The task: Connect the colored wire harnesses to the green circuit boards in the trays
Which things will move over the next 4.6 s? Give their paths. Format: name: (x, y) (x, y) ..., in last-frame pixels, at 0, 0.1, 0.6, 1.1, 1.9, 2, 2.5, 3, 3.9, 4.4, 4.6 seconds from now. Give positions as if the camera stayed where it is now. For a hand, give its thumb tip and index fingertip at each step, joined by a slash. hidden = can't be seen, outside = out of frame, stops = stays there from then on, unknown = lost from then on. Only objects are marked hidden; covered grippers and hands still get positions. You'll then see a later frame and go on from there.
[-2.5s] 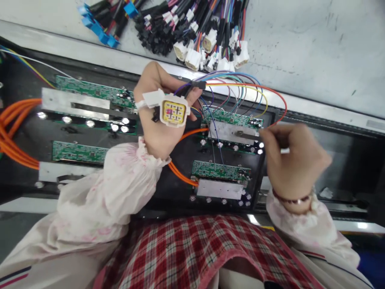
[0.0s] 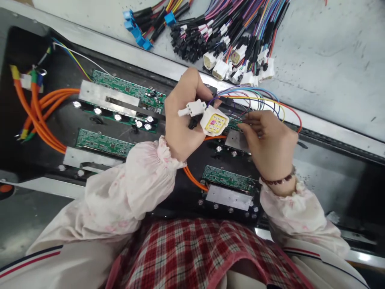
wire harness with white connectors: (214, 108) (218, 108) (201, 125) (205, 106) (195, 139) stops
wire harness with black connectors: hidden hidden hidden hidden hidden (250, 102) (228, 95) (218, 90) (206, 88) (201, 91) (202, 90)
left hand: (224, 99)/(209, 105) (228, 101)/(209, 106) (190, 145)/(203, 125) (197, 135)/(203, 119) unknown
right hand: (245, 124)/(247, 119) (240, 121)/(253, 99) (216, 107)/(215, 81) (220, 94)/(221, 65) unknown

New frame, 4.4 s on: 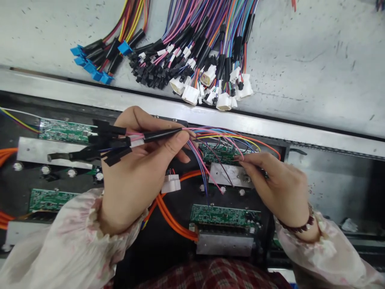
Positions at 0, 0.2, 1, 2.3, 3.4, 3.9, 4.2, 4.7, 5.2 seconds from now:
wire harness with black connectors: (165, 134) (166, 133) (172, 126) (173, 129) (174, 133) (166, 135) (164, 139) (170, 132) (173, 131)
left hand: (192, 136)/(176, 135) (192, 134)/(175, 137) (195, 131)/(168, 131) (199, 134)/(171, 141) (197, 135)/(170, 139) (190, 133)/(171, 139) (194, 136)/(170, 139) (200, 129)/(173, 136) (195, 129)/(172, 137)
right hand: (243, 165)/(239, 162) (244, 166)/(241, 162) (234, 158)/(229, 155) (230, 158)/(224, 157) (243, 179)/(244, 174) (245, 166)/(243, 163) (242, 166)/(241, 164) (243, 167)/(236, 164) (234, 158)/(229, 156)

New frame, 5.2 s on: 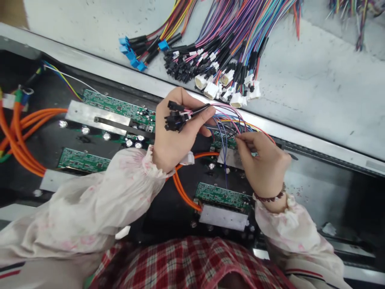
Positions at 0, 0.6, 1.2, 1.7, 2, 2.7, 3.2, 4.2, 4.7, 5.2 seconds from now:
wire harness with black connectors: (200, 110) (200, 110) (203, 109) (201, 113) (202, 113) (204, 117) (204, 120) (198, 123) (182, 112) (182, 112)
left hand: (220, 107)/(202, 111) (221, 107)/(203, 112) (229, 108)/(205, 113) (228, 107)/(203, 111) (227, 108)/(201, 111) (224, 117)/(207, 116) (222, 119)/(211, 120) (202, 168)/(196, 137) (157, 62)/(157, 69) (172, 23)/(173, 10)
right hand: (241, 140)/(237, 139) (239, 140)/(236, 138) (249, 147)/(247, 145) (238, 142)/(236, 142) (236, 150)/(237, 146) (269, 151)/(268, 149) (270, 151)/(268, 149) (211, 117)/(208, 114) (244, 89)/(243, 81) (229, 87)/(223, 82)

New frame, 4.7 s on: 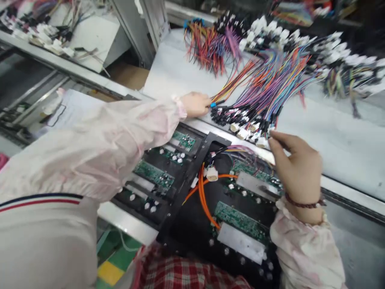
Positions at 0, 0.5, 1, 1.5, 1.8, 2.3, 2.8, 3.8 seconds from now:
wire harness with blue connector: (212, 101) (214, 101) (271, 114) (236, 172) (235, 169) (234, 164) (227, 160) (215, 153)
left hand: (203, 113)/(203, 117) (221, 98)/(222, 91) unknown
right hand: (267, 144)/(265, 137) (258, 143)/(253, 137) (314, 168)/(337, 131) (274, 225)/(271, 209) (279, 209)/(270, 196) (283, 188)/(273, 182) (264, 186)/(261, 182) (280, 189)/(278, 189)

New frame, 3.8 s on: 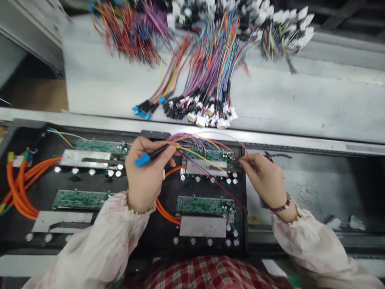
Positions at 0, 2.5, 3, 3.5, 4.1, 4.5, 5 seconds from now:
wire harness with blue connector: (160, 151) (154, 157) (161, 154) (161, 153) (159, 154) (161, 153) (157, 152)
right hand: (242, 164)/(242, 164) (191, 196)/(177, 184) unknown

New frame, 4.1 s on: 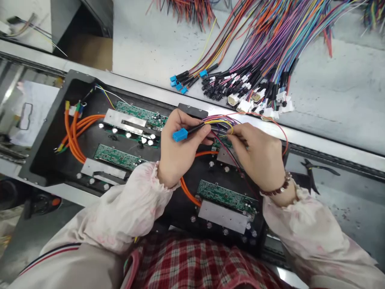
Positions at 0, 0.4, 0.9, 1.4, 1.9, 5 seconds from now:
wire harness with blue connector: (197, 128) (200, 129) (191, 125) (180, 127) (179, 125) (80, 93)
left hand: (216, 127)/(198, 127) (217, 127)/(198, 128) (221, 129)/(199, 126) (215, 127)/(197, 121) (212, 125)/(198, 119) (235, 175)/(225, 167)
right hand: (235, 136)/(231, 136) (228, 137)/(225, 135) (306, 176)/(304, 175) (290, 168)/(289, 166) (283, 175)/(283, 171) (361, 259)/(354, 239)

